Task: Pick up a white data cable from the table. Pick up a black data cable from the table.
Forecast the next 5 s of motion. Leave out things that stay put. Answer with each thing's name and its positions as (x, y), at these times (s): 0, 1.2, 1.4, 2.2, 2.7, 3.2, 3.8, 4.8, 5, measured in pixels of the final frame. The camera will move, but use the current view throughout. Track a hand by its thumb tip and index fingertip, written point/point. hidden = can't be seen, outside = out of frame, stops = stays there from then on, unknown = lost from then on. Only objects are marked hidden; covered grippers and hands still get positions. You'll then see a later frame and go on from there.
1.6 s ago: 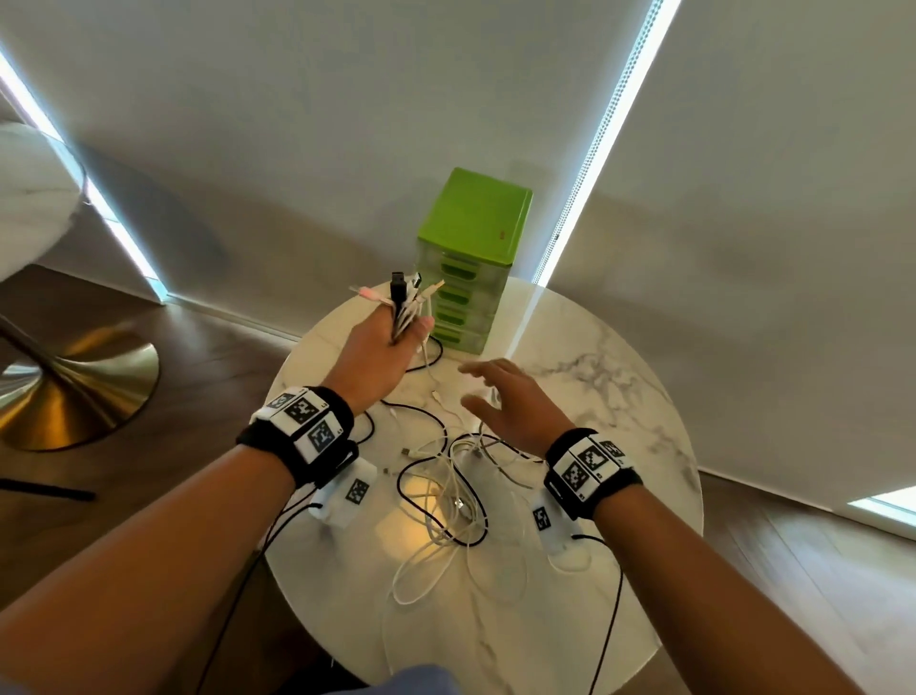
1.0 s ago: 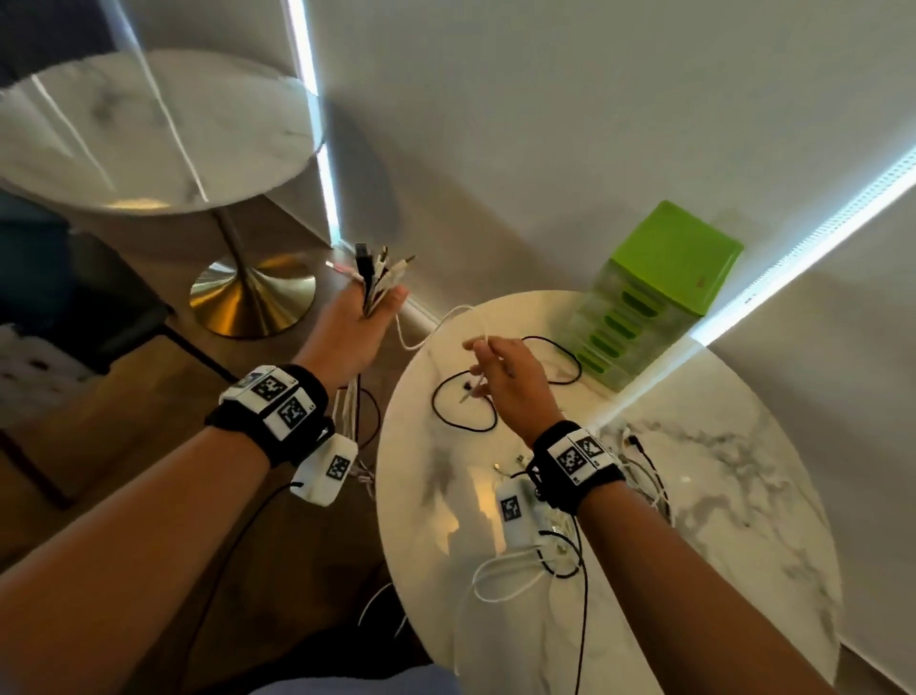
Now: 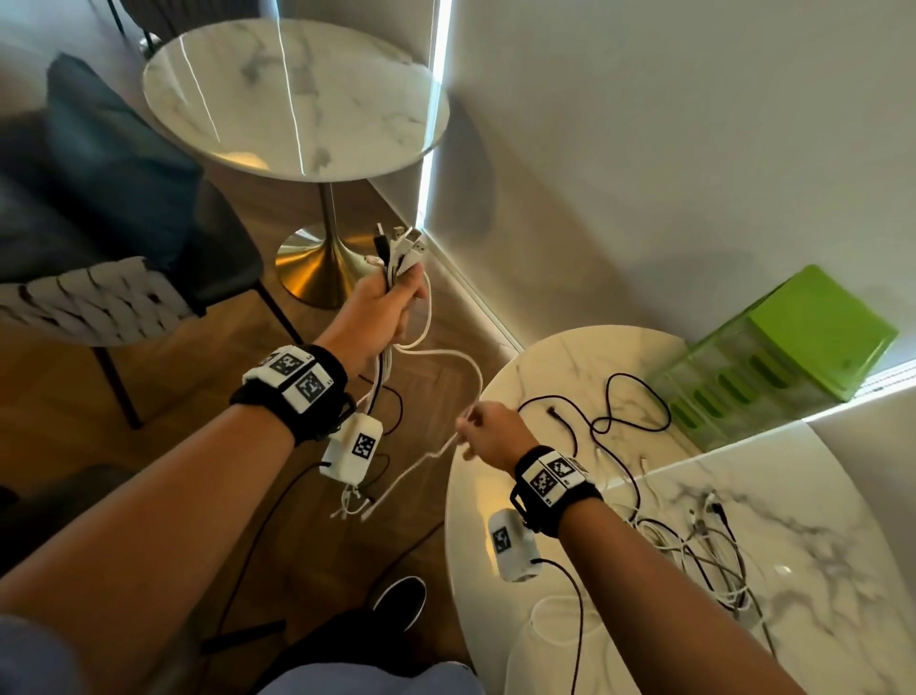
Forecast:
bundle of data cables: (395, 267) (436, 286) (447, 297) (477, 317) (476, 298) (548, 328) (567, 365) (642, 386) (653, 410)
white data cable: (474, 375) (411, 454) hidden hidden hidden hidden hidden hidden hidden
left hand: (414, 265)/(421, 297) (452, 288)/(462, 317) (467, 299)/(466, 286) (501, 252)/(496, 271) (512, 306)/(486, 259) (458, 328)/(442, 321) (559, 382)/(570, 385) (655, 397)/(635, 411) (661, 426)/(646, 438)
right hand: (454, 419)/(463, 421) (423, 359)/(438, 321) (437, 327)/(433, 293) (465, 352)/(470, 364) (470, 330)/(455, 339) (526, 350)/(520, 366) (543, 415)/(552, 407) (548, 499)/(565, 468) (624, 527)/(624, 514)

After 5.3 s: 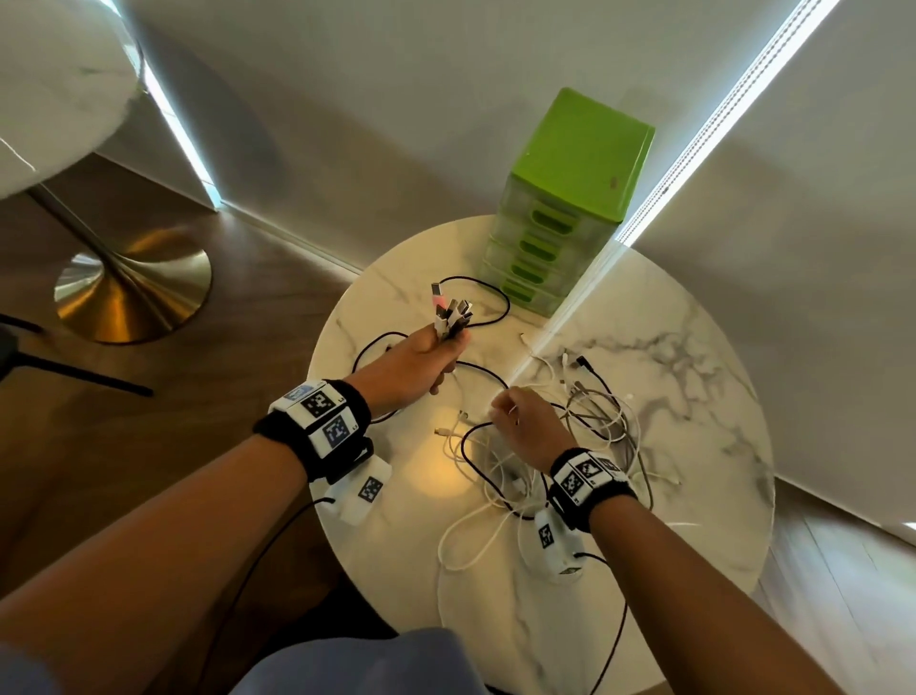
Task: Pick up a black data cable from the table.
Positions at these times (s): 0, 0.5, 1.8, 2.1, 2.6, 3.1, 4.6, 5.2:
bundle of data cables: (449, 324) (452, 341) (471, 321) (497, 351) (475, 314) (451, 232) (511, 292) (501, 288)
white data cable: (479, 451) (459, 426) (552, 366) (517, 375) (499, 390) (505, 403) (584, 327) (525, 382)
left hand: (466, 332)/(455, 354) (469, 351)/(456, 374) (515, 326)/(494, 343) (519, 351)/(506, 384) (493, 311)/(495, 361) (456, 222)/(460, 280) (528, 314)/(536, 308) (520, 303)/(522, 319)
right hand: (493, 413)/(497, 414) (470, 427)/(469, 423) (556, 381)/(547, 404) (517, 381)/(512, 399) (505, 400)/(498, 443) (552, 450)/(553, 487) (575, 373)/(573, 408) (522, 409)/(522, 431)

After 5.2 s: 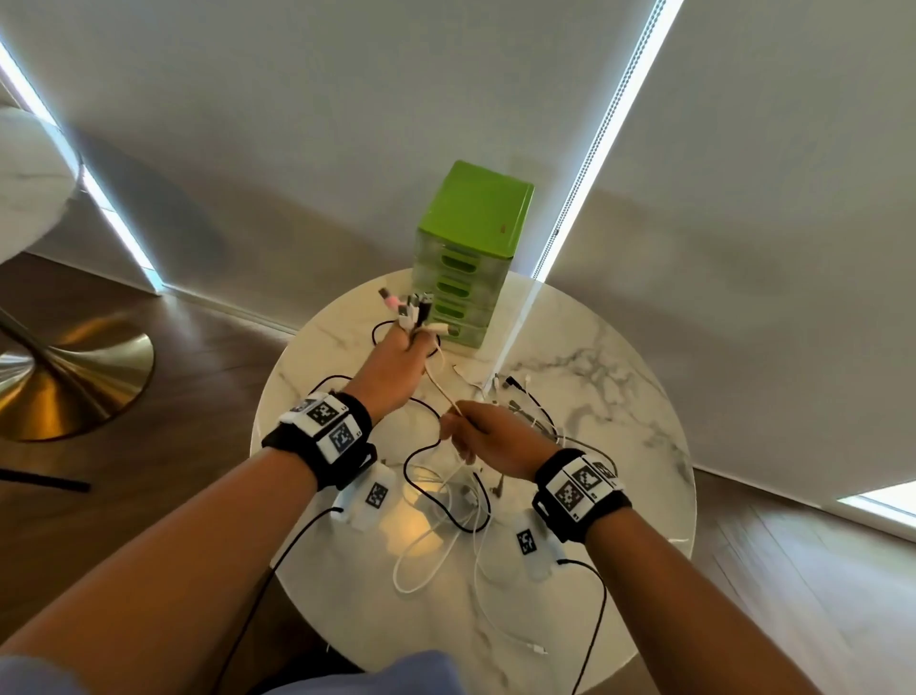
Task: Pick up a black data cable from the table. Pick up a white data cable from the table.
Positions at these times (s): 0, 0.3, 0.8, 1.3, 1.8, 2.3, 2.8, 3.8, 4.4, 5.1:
bundle of data cables: (412, 317) (375, 290) (268, 285) (59, 378) (64, 430) (19, 419) (40, 404) (39, 384) (94, 372) (190, 331)
white data cable: (442, 393) (432, 373) (338, 448) (155, 474) (95, 515) (156, 443) (144, 460) hidden hidden hidden
left hand: (429, 327)/(434, 341) (398, 298)/(396, 308) (300, 289)/(296, 285) (98, 372)/(90, 363) (127, 424)/(112, 435) (91, 411)/(88, 425) (64, 402)/(84, 408) (69, 371)/(99, 384) (123, 376)/(134, 348) (175, 427)/(139, 428)
right hand: (444, 417)/(448, 438) (479, 427)/(484, 444) (360, 432)/(353, 415) (227, 477)/(209, 475) (154, 450)/(145, 404) (145, 405)/(153, 401) (109, 435)/(94, 386) (60, 442)/(22, 413) (84, 408)/(72, 414) (145, 369)/(130, 393)

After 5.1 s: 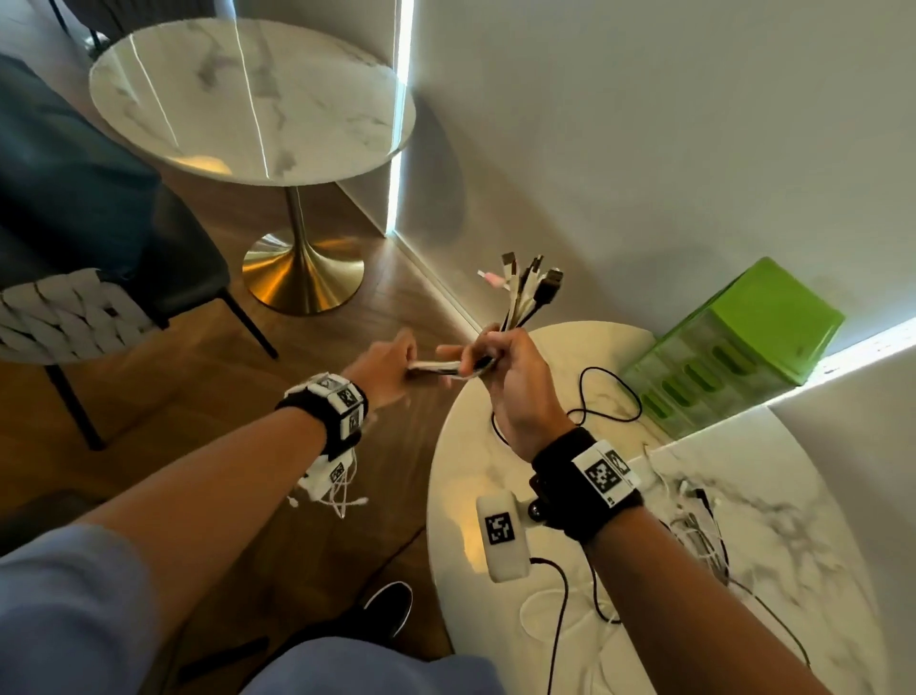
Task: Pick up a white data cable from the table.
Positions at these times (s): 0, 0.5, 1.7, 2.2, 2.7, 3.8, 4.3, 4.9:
bundle of data cables: (512, 318) (561, 383) (737, 451) (740, 472) (734, 477) (742, 457) (707, 434) (712, 430)
dark gray data cable: (759, 602) (759, 602) (759, 602) (775, 589) (791, 578) (886, 567) outside (828, 540)
left hand: (437, 378)/(414, 363) (559, 390)/(562, 411) (745, 463)/(725, 479) (746, 482)/(734, 497) (740, 487)/(728, 502) (770, 480)/(751, 496) (726, 462)/(721, 464) (730, 438)/(729, 467)
right hand: (490, 339)/(487, 358) (540, 402)/(529, 408) (729, 554)/(738, 547) (741, 563)/(729, 567) (746, 552)/(744, 558) (735, 536)/(710, 551) (823, 516)/(789, 529) (714, 521)/(689, 547)

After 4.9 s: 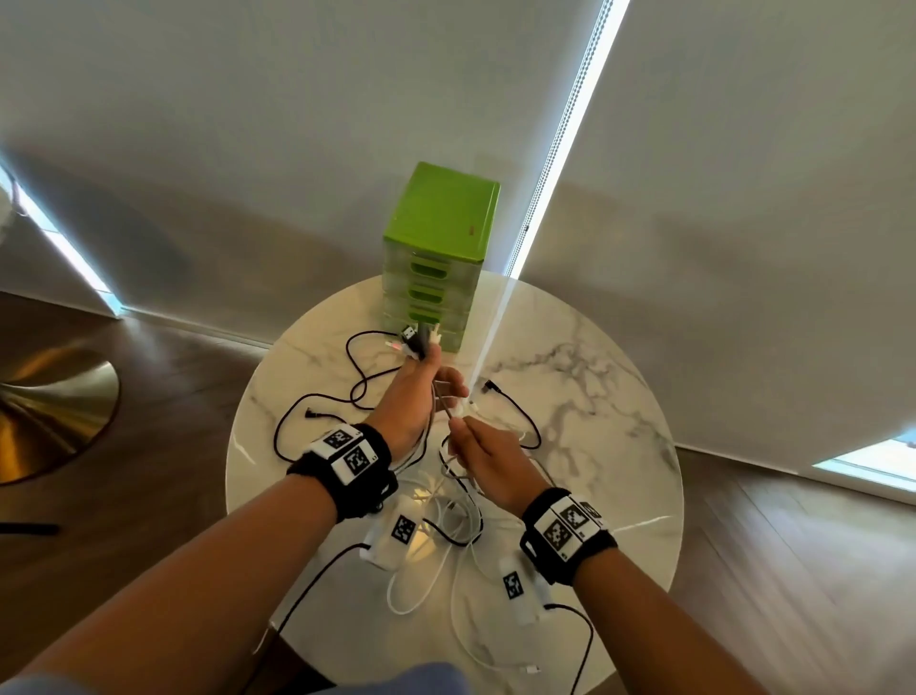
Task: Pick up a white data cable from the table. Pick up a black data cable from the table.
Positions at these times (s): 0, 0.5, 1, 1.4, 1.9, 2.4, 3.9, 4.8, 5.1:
bundle of data cables: (418, 345) (346, 267) (422, 340) (356, 280) (414, 321) (426, 328) outside outside outside
dark gray data cable: (447, 410) (450, 395) (451, 377) (446, 403) (498, 339) (481, 360) (125, 414) (131, 486) hidden
left hand: (433, 343)/(448, 366) (364, 265)/(366, 305) (435, 337)/(454, 369) (374, 277)/(380, 311) (442, 333)/(442, 349) (452, 336)/(454, 338) outside outside outside
right hand: (456, 419)/(454, 452) (505, 427)/(515, 458) (444, 382)/(434, 389) (481, 450)/(491, 471) (490, 365)/(498, 393) (461, 394)/(466, 419) (194, 463)/(189, 469) (170, 512)/(183, 512) (19, 542)/(52, 443)

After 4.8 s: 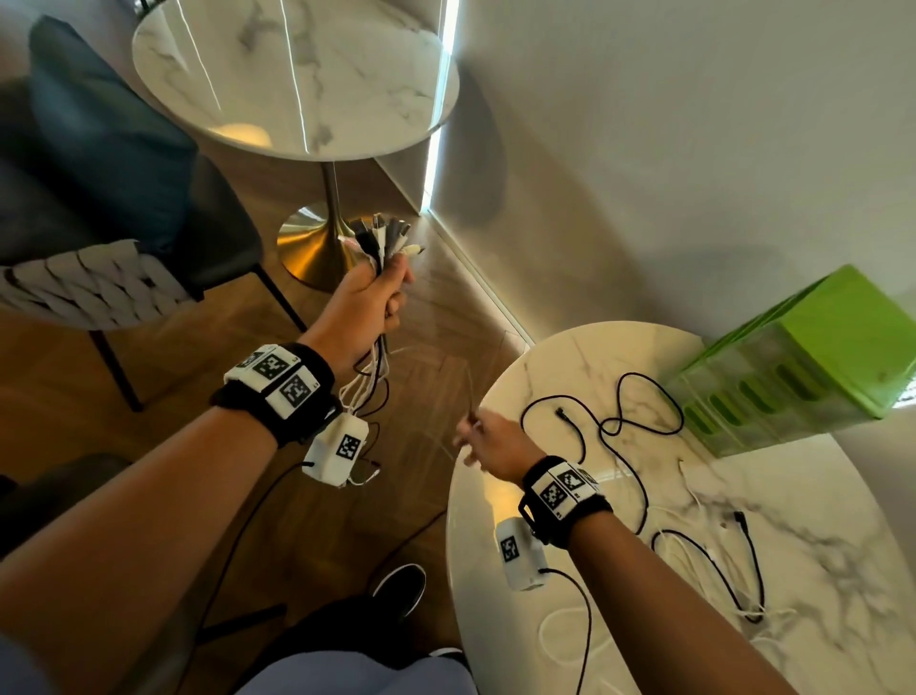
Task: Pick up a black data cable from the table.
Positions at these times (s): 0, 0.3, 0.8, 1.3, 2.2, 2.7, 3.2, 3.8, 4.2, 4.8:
bundle of data cables: (381, 252) (417, 282) (458, 299) (531, 327) (603, 371) (674, 444) (704, 424) (768, 507) (747, 480) (775, 455)
thin white data cable: (698, 504) (698, 504) (698, 504) (698, 504) (698, 504) (698, 504) (698, 504) (698, 504) (722, 518) (756, 527)
left hand: (398, 257)/(410, 282) (437, 285)/(451, 311) (510, 319)/(503, 318) (520, 428)/(529, 389) (552, 432)/(561, 412) (713, 468)/(715, 517) (722, 441)/(695, 457) (772, 526)/(753, 532) (760, 496)/(753, 513) (809, 477)/(802, 496)
right hand: (459, 423)/(462, 428) (412, 389)/(448, 326) (452, 361)/(439, 360) (499, 356)/(506, 372) (563, 412)/(569, 411) (595, 498)/(620, 494) (569, 500)/(585, 477) (756, 564)/(741, 550) (762, 508)/(751, 510) (790, 558)/(768, 572)

